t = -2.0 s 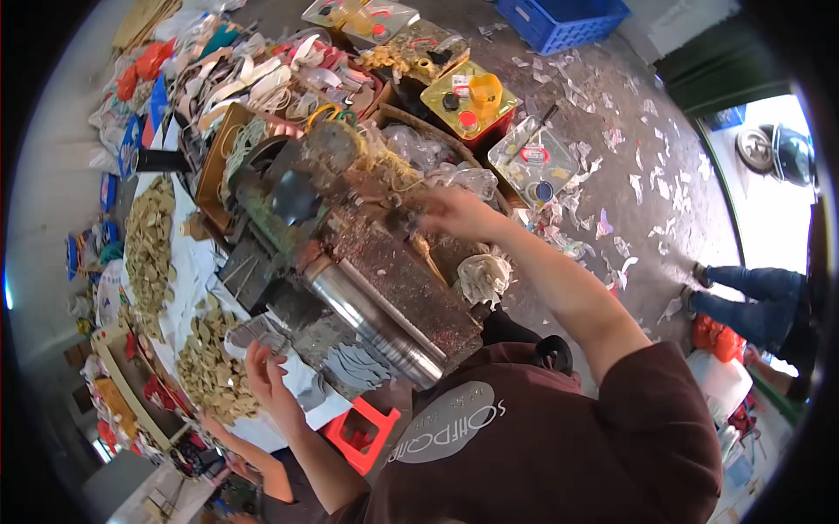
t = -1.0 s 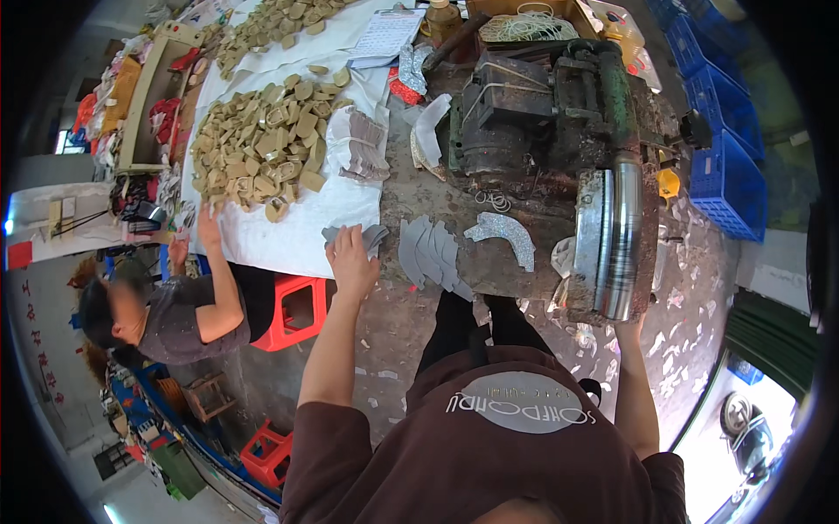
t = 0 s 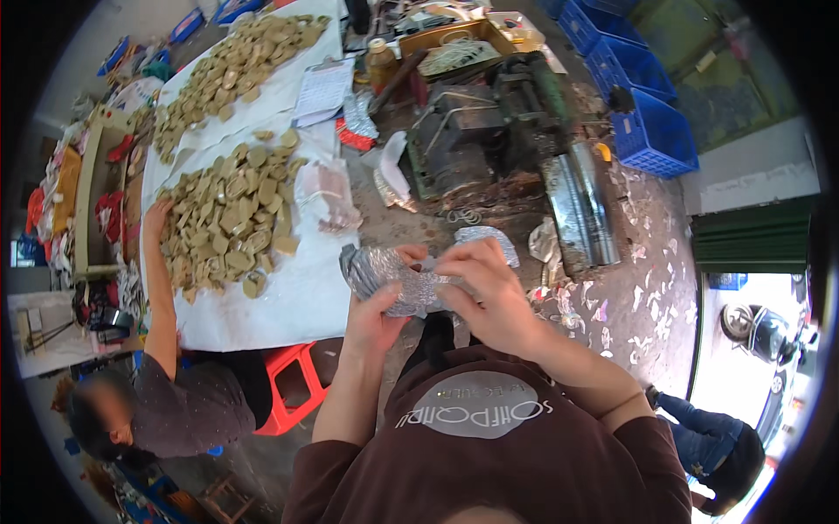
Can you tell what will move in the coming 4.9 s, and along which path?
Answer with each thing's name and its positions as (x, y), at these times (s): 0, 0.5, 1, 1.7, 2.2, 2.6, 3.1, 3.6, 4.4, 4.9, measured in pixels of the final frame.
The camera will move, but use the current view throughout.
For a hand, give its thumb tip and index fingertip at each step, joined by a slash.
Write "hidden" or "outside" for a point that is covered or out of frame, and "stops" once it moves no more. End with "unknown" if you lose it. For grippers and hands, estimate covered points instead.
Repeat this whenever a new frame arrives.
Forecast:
stack of curved grey glitter pieces: (380, 278) (511, 244) (567, 250) (402, 290) (501, 247) (549, 227) (576, 237) (402, 287) (569, 238) (527, 216)
curved grey glitter piece: hidden hidden (603, 213) (415, 252) hidden hidden hidden hidden hidden hidden
curved grey glitter piece: hidden hidden hidden hidden hidden (556, 223) (600, 223) (444, 269) hidden hidden
left hand: (397, 290)/(404, 259) (526, 254)/(516, 227) (550, 267)/(558, 223) (422, 305)/(430, 275) (517, 263)/(509, 226) (556, 234)/(540, 211) (560, 260)/(562, 218) (418, 294)/(417, 263) (590, 247)/(575, 211) (550, 233)/(533, 209)
right hand: (445, 290)/(442, 273) (533, 252)/(542, 244) (613, 207)/(610, 205) (619, 198)/(618, 182) (572, 250)/(573, 225) (572, 241)/(583, 230) (600, 205)/(599, 199) (614, 200)/(612, 183) (572, 240)/(586, 225) (630, 207)/(635, 195)

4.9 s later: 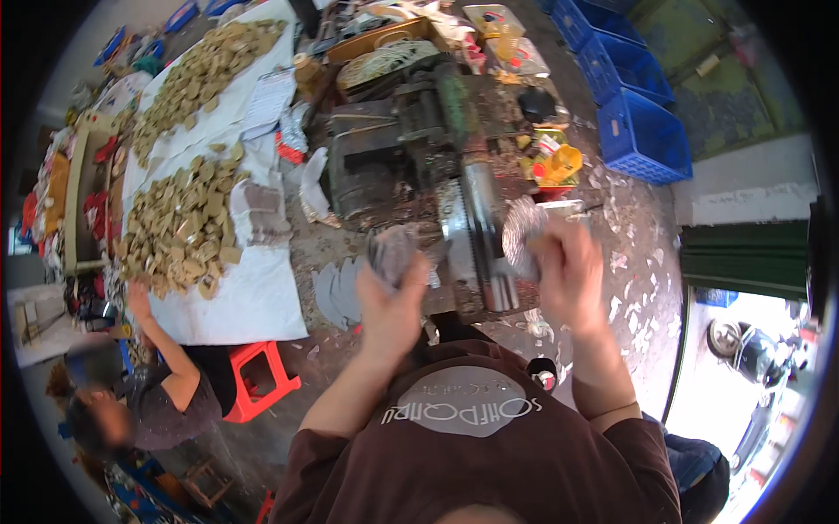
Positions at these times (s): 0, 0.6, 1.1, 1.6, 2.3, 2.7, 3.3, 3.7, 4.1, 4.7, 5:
stack of curved grey glitter pieces: (392, 254) (433, 272) (322, 323) (377, 288) (467, 279) (326, 274) (340, 293) (392, 277) (425, 268) (297, 280) (305, 331)
curved grey glitter piece: (520, 233) (457, 260) (324, 286) hidden hidden hidden hidden hidden hidden hidden hidden
curved grey glitter piece: hidden hidden hidden hidden (515, 255) (378, 258) hidden hidden hidden hidden hidden
curved grey glitter piece: hidden hidden hidden hidden hidden hidden hidden hidden (527, 233) (346, 250) (319, 290)
left hand: (428, 270)/(416, 241) (434, 287)/(435, 250) (332, 336)/(344, 313) (408, 305)/(419, 243) (458, 295)/(464, 250) (335, 287)/(329, 255) (364, 310)/(353, 276) (426, 290)/(434, 239) (437, 291)/(431, 243) (310, 291)/(301, 261) (320, 341)/(327, 321)
right hand: (535, 243)/(538, 231) (528, 221)/(527, 198) (546, 222)/(546, 203) (425, 288)/(423, 266) (519, 234)/(517, 230) (544, 219)/(546, 199) (491, 258)/(494, 236) (438, 279)/(445, 271) (545, 231)/(543, 227) (536, 221)/(538, 204) (540, 218)/(542, 203)

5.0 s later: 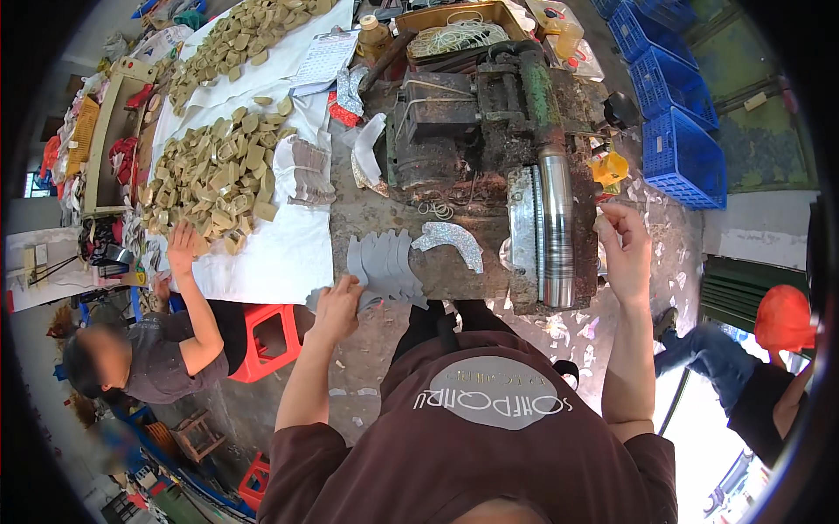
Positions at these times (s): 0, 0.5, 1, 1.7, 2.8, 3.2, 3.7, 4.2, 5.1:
stack of curved grey glitter pieces: (336, 299) (430, 251) (474, 247) (511, 279) (356, 297) (443, 255) (466, 248) (521, 272) (378, 306)
curved grey glitter piece: hidden (469, 245) (468, 245) (556, 239) (357, 253) hidden hidden hidden hidden
curved grey glitter piece: hidden hidden hidden hidden hidden hidden hidden (558, 257) (359, 255)
left hand: (349, 310)/(360, 291) (460, 271)/(463, 215) (503, 272)/(496, 213) (498, 286)/(520, 245) (369, 307)/(378, 284) (472, 274)/(488, 219) (494, 252)/(484, 211) (511, 286)/(524, 241) (378, 317)/(388, 295)
right hand: (598, 222)/(602, 207) (476, 281)/(483, 248) (494, 275)/(512, 232) (588, 240)/(585, 236) (601, 225)/(603, 203) (480, 267)/(491, 247) (507, 258)/(520, 246) (577, 234)/(578, 230) (599, 223)/(601, 209)

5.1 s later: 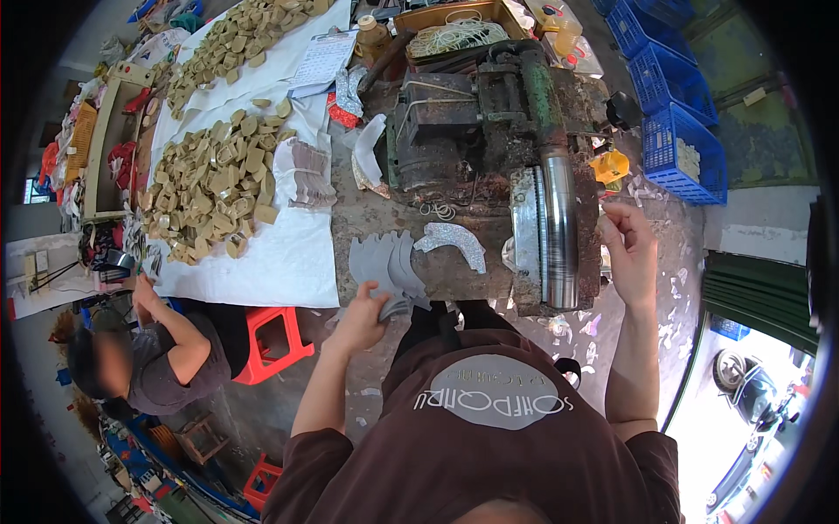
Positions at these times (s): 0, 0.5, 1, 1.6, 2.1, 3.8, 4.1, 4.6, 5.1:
stack of curved grey glitter pieces: (380, 309) (449, 258) (496, 265) (358, 263) (389, 272) (410, 304) (442, 261) (470, 250) (482, 248)
curved grey glitter piece: hidden hidden (591, 229) (392, 230) hidden hidden hidden hidden hidden
left hand: (380, 320)/(390, 298) (483, 275)/(495, 225) (493, 279)/(502, 234) (369, 273)/(370, 243) (413, 291)/(413, 253) (400, 309)/(413, 288) (465, 269)/(472, 228) (506, 254)/(506, 217) (518, 255)/(510, 211)
right hand: (600, 222)/(602, 208) (485, 269)/(495, 252) (604, 227)/(604, 226) (594, 224)/(598, 202) (551, 255)/(555, 239) (596, 219)/(598, 203) (499, 274)/(504, 250) (508, 257)/(518, 237) (512, 256)/(527, 240)

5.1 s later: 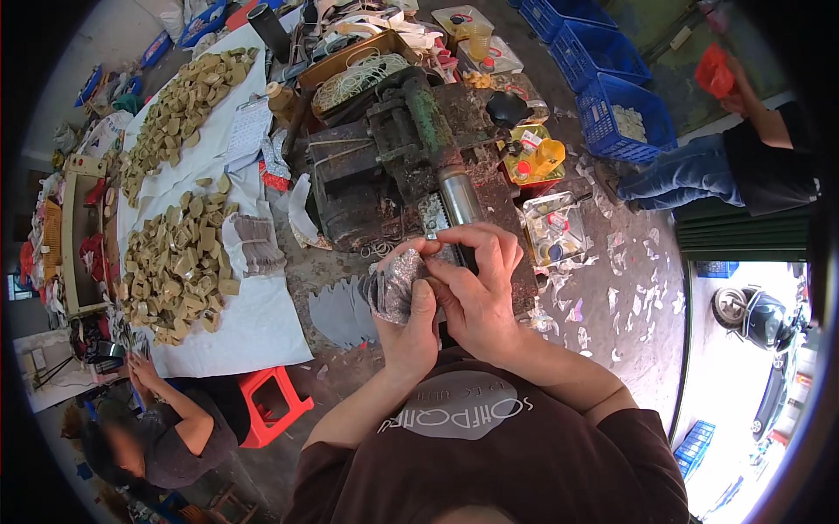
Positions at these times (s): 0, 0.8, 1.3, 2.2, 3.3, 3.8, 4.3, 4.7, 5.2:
stack of curved grey glitter pieces: (395, 286) (462, 291) (317, 324) (376, 299) (347, 296) (363, 347) (369, 293) (380, 275) (462, 288)
curved grey glitter piece: hidden (504, 256) (351, 318) hidden hidden hidden hidden hidden hidden
curved grey glitter piece: hidden hidden hidden hidden hidden hidden hidden (429, 262) (505, 256)
left hand: (424, 285)/(415, 244) (455, 304)/(453, 261) (337, 328)/(336, 304) (392, 308)/(407, 257) (359, 308)/(353, 279) (358, 357)/(361, 340) (384, 303)/(391, 246) (404, 273)/(397, 245) (455, 303)/(453, 262)
right hand: (429, 284)/(434, 268) (509, 231)/(506, 224) (524, 220)/(525, 199) (426, 300)/(420, 283) (514, 228)/(514, 205) (506, 228)/(505, 208) (412, 296)/(414, 271) (453, 275)/(456, 266) (509, 235)/(507, 230)

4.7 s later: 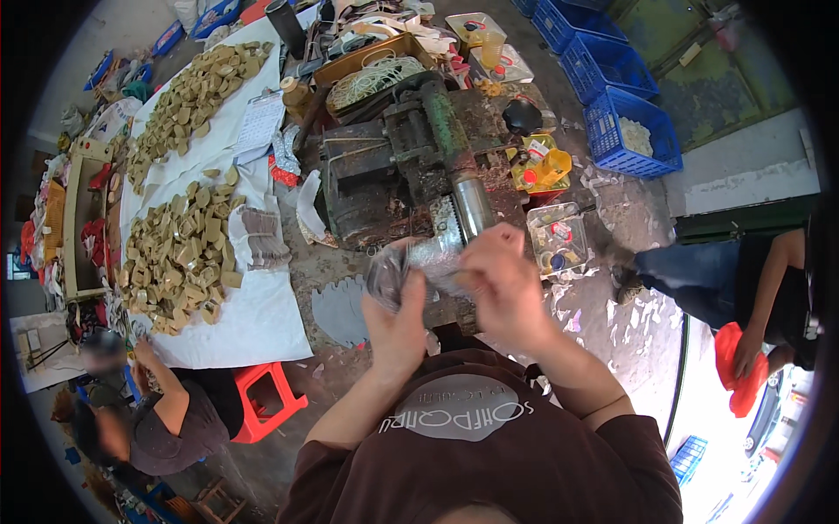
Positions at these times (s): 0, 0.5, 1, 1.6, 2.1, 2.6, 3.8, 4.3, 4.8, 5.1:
stack of curved grey glitter pieces: (389, 272) (468, 290) (312, 324) (345, 306) (403, 279) (444, 284) (370, 344) (399, 256) (419, 243) (384, 284)
curved grey glitter piece: (439, 262) (512, 261) (343, 305) hidden hidden hidden hidden hidden hidden hidden
curved grey glitter piece: hidden hidden hidden hidden hidden hidden hidden hidden (469, 206) (530, 211)
left hand: (414, 272)/(408, 244) (460, 305)/(461, 264) (320, 329)/(315, 305) (373, 313)/(367, 278) (427, 284)/(428, 244) (445, 303)/(441, 262) (357, 358)/(357, 342) (420, 285)/(401, 240) (431, 258)/(401, 226) (387, 296)/(389, 264)
right hand: (462, 276)/(467, 266) (517, 241)/(515, 235) (524, 225)/(524, 204) (448, 285)/(444, 265) (438, 279)/(448, 272) (533, 230)/(534, 226) (534, 185)/(534, 167) (424, 264)/(416, 245) (487, 222)/(483, 209) (543, 215)/(543, 206)

